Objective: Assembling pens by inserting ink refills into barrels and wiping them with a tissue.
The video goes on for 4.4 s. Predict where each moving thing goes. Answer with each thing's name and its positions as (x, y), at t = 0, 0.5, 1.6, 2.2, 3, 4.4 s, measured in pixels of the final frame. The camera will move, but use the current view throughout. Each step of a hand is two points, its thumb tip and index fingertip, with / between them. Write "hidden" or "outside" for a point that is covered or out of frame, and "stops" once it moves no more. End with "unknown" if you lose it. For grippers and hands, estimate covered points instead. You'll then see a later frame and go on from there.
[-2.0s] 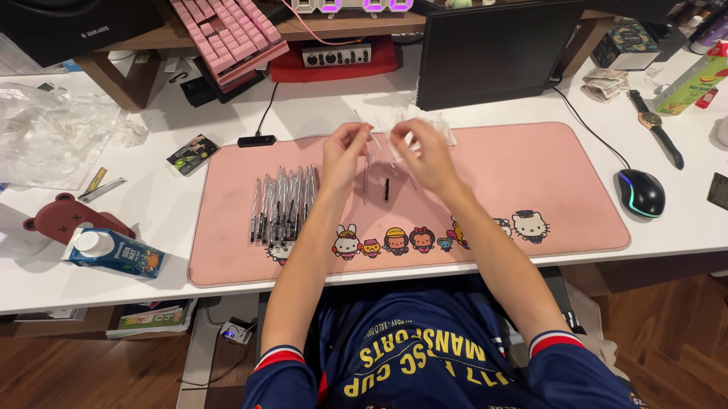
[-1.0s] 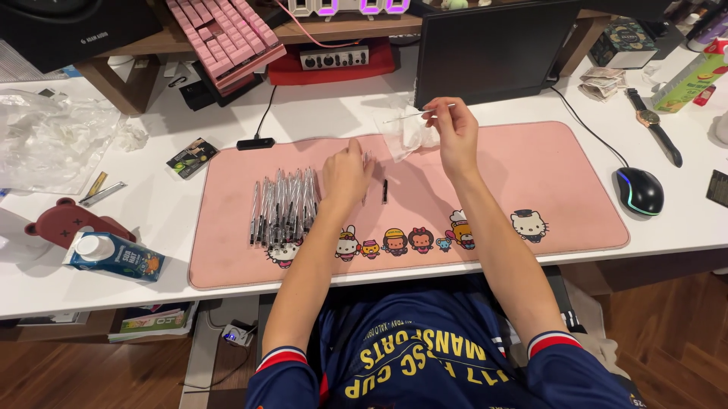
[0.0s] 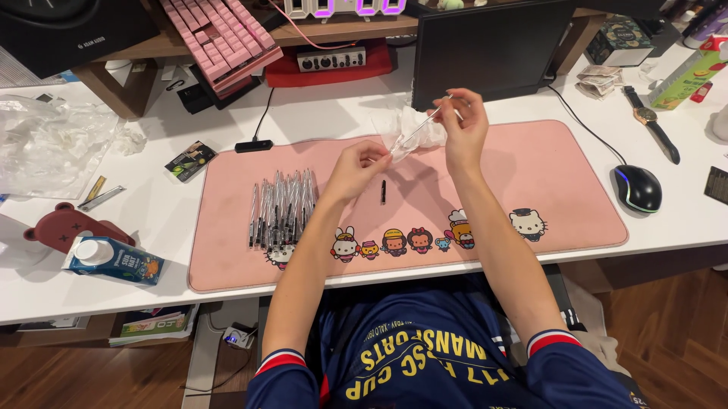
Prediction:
clear pen barrel: (387, 159) (391, 162) (382, 162) (359, 180) (356, 205) (356, 205)
thin ink refill: (422, 125) (433, 118) (385, 146) hidden hidden hidden
small black pen mechanism: (383, 192) (383, 192) (383, 192) (384, 195) (392, 176) (381, 131)
white tissue: (416, 132) (416, 132) (416, 132) (416, 132) (416, 132) (415, 106)
left hand: (393, 158)/(388, 152) (396, 162)/(397, 155) (389, 152)/(386, 146) (362, 171)/(351, 170) (382, 154)/(374, 160) (380, 145)/(385, 150)
right hand: (446, 100)/(453, 90) (463, 94)/(469, 88) (398, 129)/(390, 120) (378, 185)/(396, 187) (387, 168)/(390, 167) (437, 106)/(436, 104)

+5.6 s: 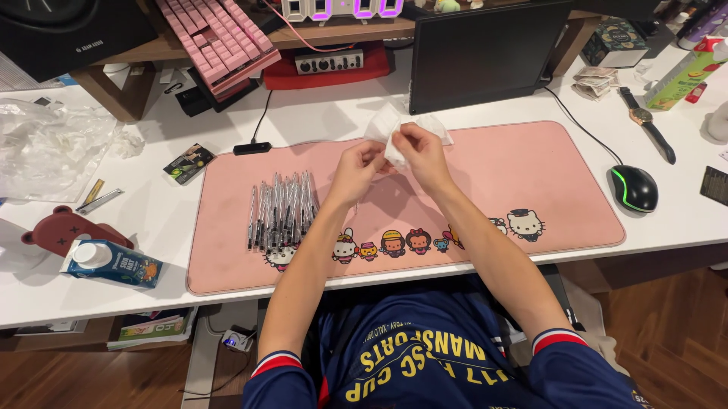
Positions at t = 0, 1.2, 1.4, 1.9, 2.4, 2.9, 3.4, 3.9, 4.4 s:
clear pen barrel: (355, 209) (355, 209) (355, 209) (355, 209) (355, 209) (355, 209) (355, 209) (357, 204) (371, 165)
small black pen mechanism: hidden (376, 134) hidden hidden hidden (377, 131) (386, 137) (402, 134) (407, 131)
white tissue: (390, 131) (398, 126) (391, 133) (396, 130) (394, 136) (398, 120) (409, 139) stops
left hand: (390, 154)/(394, 149) (375, 139)/(377, 121) (385, 145)/(377, 133) (390, 150)/(368, 139) (386, 148)/(376, 142) (372, 138)/(362, 138) (382, 149)/(375, 143) (373, 155)/(358, 164) (374, 170)/(365, 173)
right hand: (394, 134)/(395, 138) (402, 127)/(404, 130) (392, 136)/(393, 136) (400, 131)/(397, 135) (397, 134)/(400, 137) (408, 118)/(416, 121) (392, 135)/(388, 125) (411, 122)/(414, 114) (417, 118)/(420, 112)

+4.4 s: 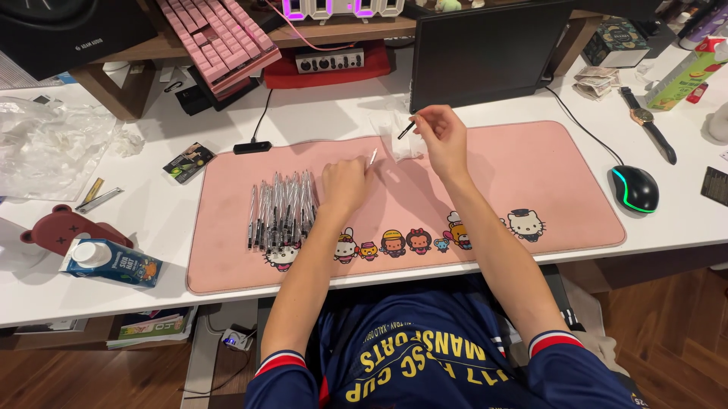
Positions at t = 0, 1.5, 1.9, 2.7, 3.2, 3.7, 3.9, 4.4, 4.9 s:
clear pen barrel: (370, 166) (388, 146) (384, 147) (380, 150) (387, 147) (400, 141) (388, 132) (360, 135) (400, 127)
small black pen mechanism: (406, 131) (413, 122) (407, 126) (395, 133) (394, 127) (409, 121) (411, 120) (378, 154) (373, 136)
left hand: (373, 170)/(364, 173) (389, 155)/(376, 152) (389, 154)/(377, 153) (388, 153)/(375, 152) (390, 157)/(380, 151) (397, 161)/(391, 146) (380, 142)/(377, 134) (350, 121)/(356, 122) (369, 140)/(371, 133)
right hand: (416, 118)/(419, 111) (429, 109)/(430, 104) (419, 114)/(420, 108) (406, 123)/(403, 117) (385, 147)/(397, 116) (400, 131)/(413, 105) (410, 121)/(414, 115) (379, 169)/(377, 154) (422, 115)/(418, 119)

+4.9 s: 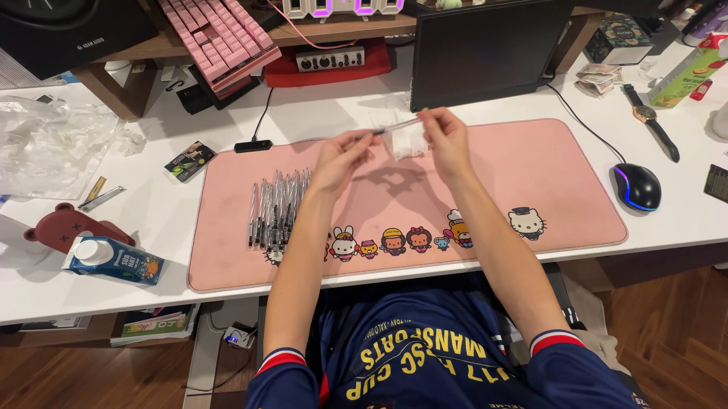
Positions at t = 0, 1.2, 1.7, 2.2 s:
clear pen barrel: (400, 125) (294, 171) (282, 192) (281, 193)
small black pen mechanism: (374, 134) (301, 161) (313, 188) hidden
left hand: (370, 138)/(372, 131) (294, 173)/(294, 163) (285, 198)/(303, 190) (285, 204)/(295, 209)
right hand: (423, 113)/(419, 117) (377, 164)/(372, 162) (382, 155)/(378, 159) (385, 152)/(379, 158)

